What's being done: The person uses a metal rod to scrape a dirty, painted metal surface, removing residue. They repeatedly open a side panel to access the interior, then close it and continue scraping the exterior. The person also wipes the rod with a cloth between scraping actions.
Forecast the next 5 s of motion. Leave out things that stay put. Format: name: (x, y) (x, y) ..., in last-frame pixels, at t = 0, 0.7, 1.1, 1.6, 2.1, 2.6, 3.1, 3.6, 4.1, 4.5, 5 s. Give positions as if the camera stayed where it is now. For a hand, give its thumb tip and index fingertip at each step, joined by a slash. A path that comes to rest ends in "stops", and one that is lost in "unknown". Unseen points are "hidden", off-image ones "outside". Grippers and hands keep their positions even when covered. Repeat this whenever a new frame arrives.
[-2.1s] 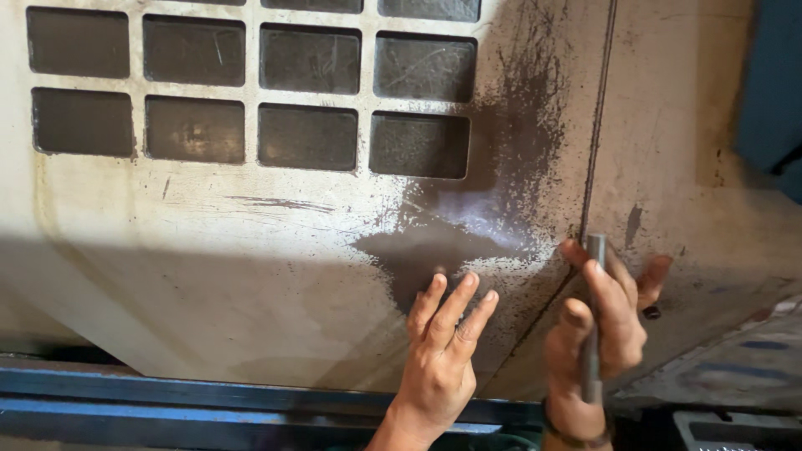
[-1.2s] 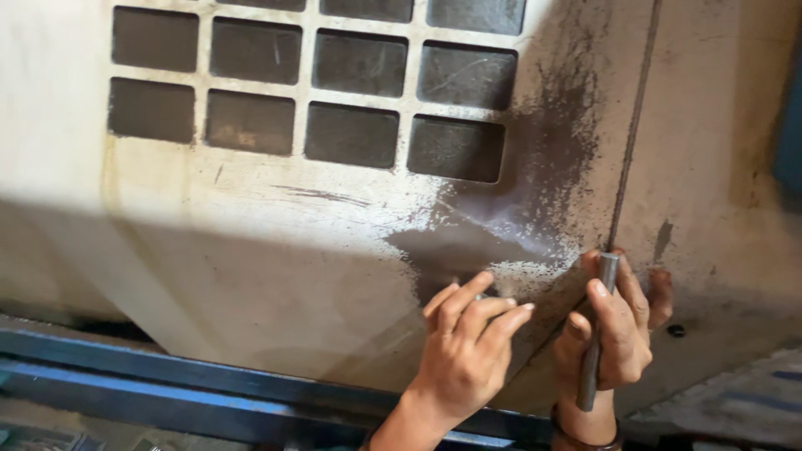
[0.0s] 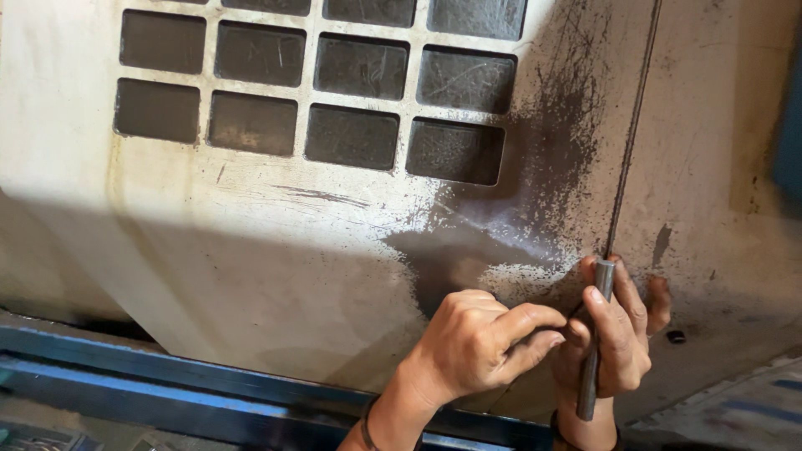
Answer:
plain steel rod: (595, 340) (591, 352) (590, 359) (580, 356) (586, 355) (587, 351) (592, 351) (602, 351) stops
left hand: (558, 339)/(555, 321) (543, 337)/(556, 316) (546, 338)/(558, 322) (545, 337)/(558, 321) (545, 330)/(566, 301) (544, 334)/(565, 314) (545, 335)/(562, 319) (541, 335)/(561, 320) (540, 336)/(558, 323) stops
right hand: (578, 318)/(591, 289) (565, 349)/(576, 312) (569, 352)/(613, 338) (558, 335)/(577, 322) (561, 341)/(596, 330) (565, 329)/(593, 322) (575, 329)/(600, 319) (582, 332)/(618, 327) (583, 321)/(612, 317) (587, 310)/(622, 311) (586, 321)/(616, 317)

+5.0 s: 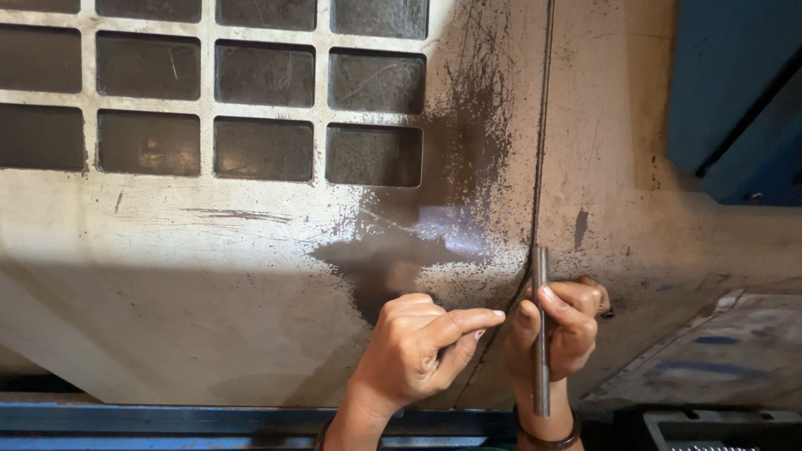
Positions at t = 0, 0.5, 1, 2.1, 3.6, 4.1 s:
plain steel rod: (541, 331) (529, 339) (534, 339) (550, 326) (560, 341) (554, 334)
right hand: (521, 308)/(548, 300) (505, 317)/(527, 309) (514, 322)/(538, 313) (524, 303)/(555, 287) (537, 322)/(563, 299) (534, 298)/(545, 289)

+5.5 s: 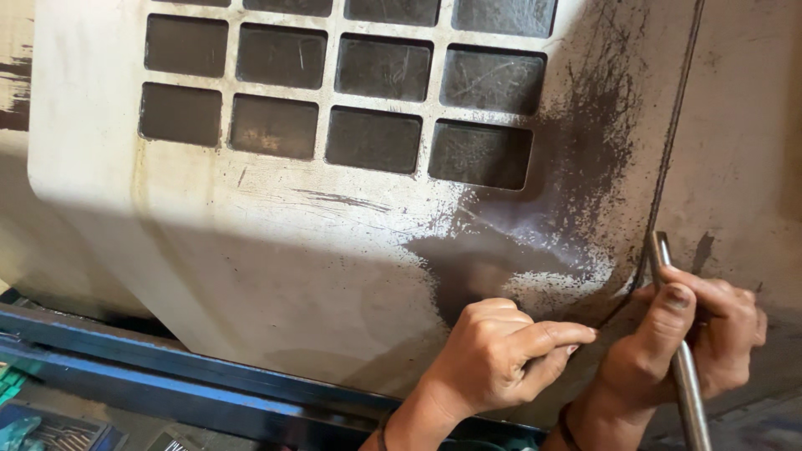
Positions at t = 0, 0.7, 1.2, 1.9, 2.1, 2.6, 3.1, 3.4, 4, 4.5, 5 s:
plain steel rod: (678, 345) (683, 354) (691, 366) (683, 374) (680, 373) (672, 367) (672, 367) (671, 370) stops
left hand: (569, 347)/(585, 336) (570, 351)/(590, 340) (572, 355)/(591, 343) (570, 354)/(586, 344) (570, 355)/(586, 345) (570, 356)/(585, 345) (566, 357)/(583, 346) (565, 358)/(581, 345) (563, 356)/(582, 348) (559, 360)/(578, 347) (565, 349)/(582, 334)
right hand: (681, 287)/(669, 279) (700, 303)/(688, 291) (711, 323)/(705, 309) (697, 332)/(690, 317) (693, 330)/(686, 315) (684, 318)/(673, 306) (687, 320)/(673, 307) (684, 324)/(671, 310) (683, 327)/(670, 308) (681, 325)/(671, 308) (684, 333)/(674, 314)

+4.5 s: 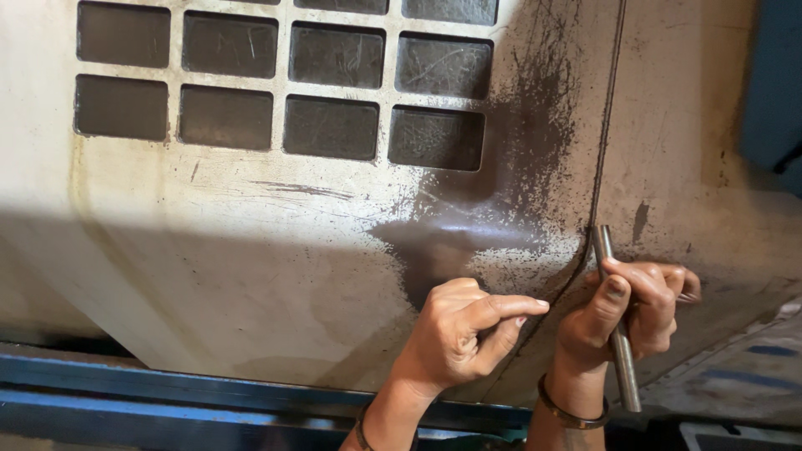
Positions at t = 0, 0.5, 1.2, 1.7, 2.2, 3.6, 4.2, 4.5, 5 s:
left hand: (523, 321)/(539, 307) (527, 311)/(541, 294) (461, 318)/(494, 271) (465, 320)/(502, 274) (463, 325)/(504, 278) (466, 325)/(506, 282) stops

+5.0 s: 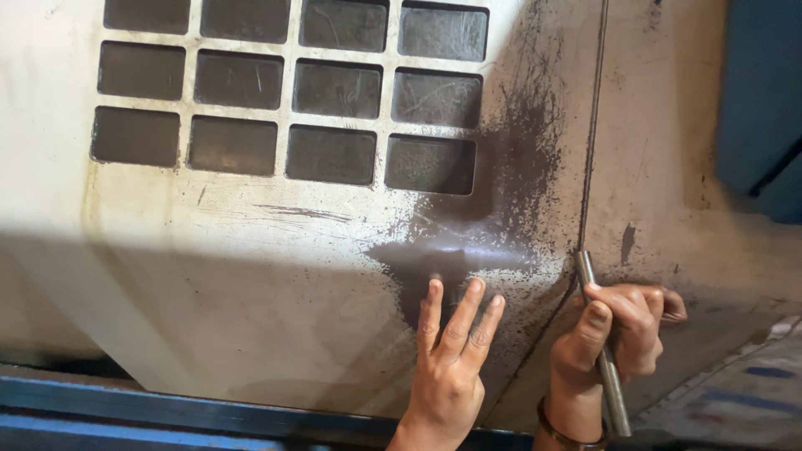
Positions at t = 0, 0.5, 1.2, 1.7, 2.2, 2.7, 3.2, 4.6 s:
sliding machine door with grid window: (325, 207) (325, 207) (325, 207) (329, 213) (313, 209) (293, 211) (224, 212) (192, 202)
plain steel rod: (603, 343) (602, 354) (596, 381) (524, 362) (604, 357) (676, 344) (704, 351) (439, 196)
left hand: (460, 346)/(499, 305) (463, 349)/(504, 309) (467, 355)/(511, 323) (485, 353)/(503, 321) (466, 342)/(490, 306) (437, 338)/(472, 307) (381, 335)/(414, 303) (349, 325)/(380, 296)
right hand: (603, 299)/(597, 291) (600, 302)/(594, 296) (594, 319)/(592, 303) (494, 334)/(513, 313) (552, 341)/(562, 319) (625, 318)/(625, 299) (639, 314)/(644, 300) (428, 188)/(420, 180)

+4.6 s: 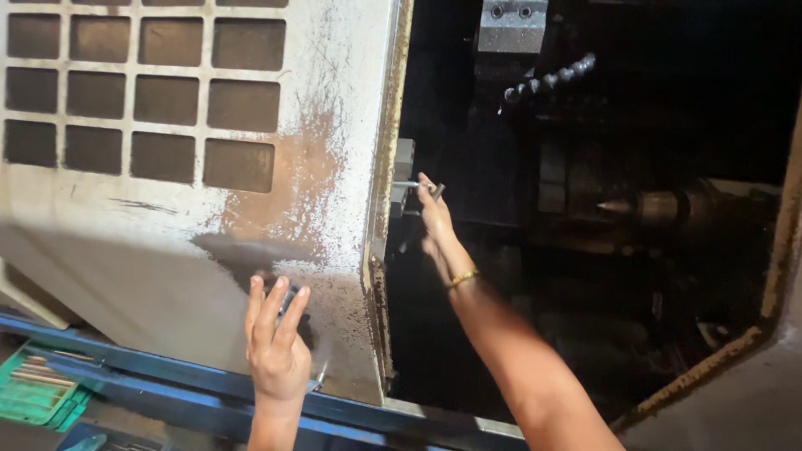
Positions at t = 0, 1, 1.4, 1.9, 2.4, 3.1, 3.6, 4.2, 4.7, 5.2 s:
sliding machine door with grid window: (160, 204) (162, 201) (162, 201) (162, 201) (162, 201) (162, 201) (162, 201) (191, 213) (228, 218) (280, 209)
plain steel rod: (436, 193) (436, 185) (418, 183) (420, 185) (416, 185) (398, 186) (366, 209) hidden hidden hidden
machined steel rod with shiny end: (405, 184) (420, 219) (417, 202) (414, 201) (411, 204) (446, 208) (493, 214) outside outside (400, 381)
left hand: (287, 317)/(306, 292) (293, 312)/(308, 291) (290, 312)/(307, 289) (296, 313)/(313, 290) (290, 313)/(307, 289) (274, 307)/(290, 283) (262, 305)/(271, 269) (277, 323)/(283, 284) (352, 337)/(367, 307) (400, 362)/(414, 345)
right hand: (424, 185)/(420, 177) (449, 166)/(425, 182) (420, 195)/(443, 182) (406, 200)/(442, 182) (401, 200)/(440, 180) (385, 201)/(424, 188) (476, 232)/(472, 212) unknown

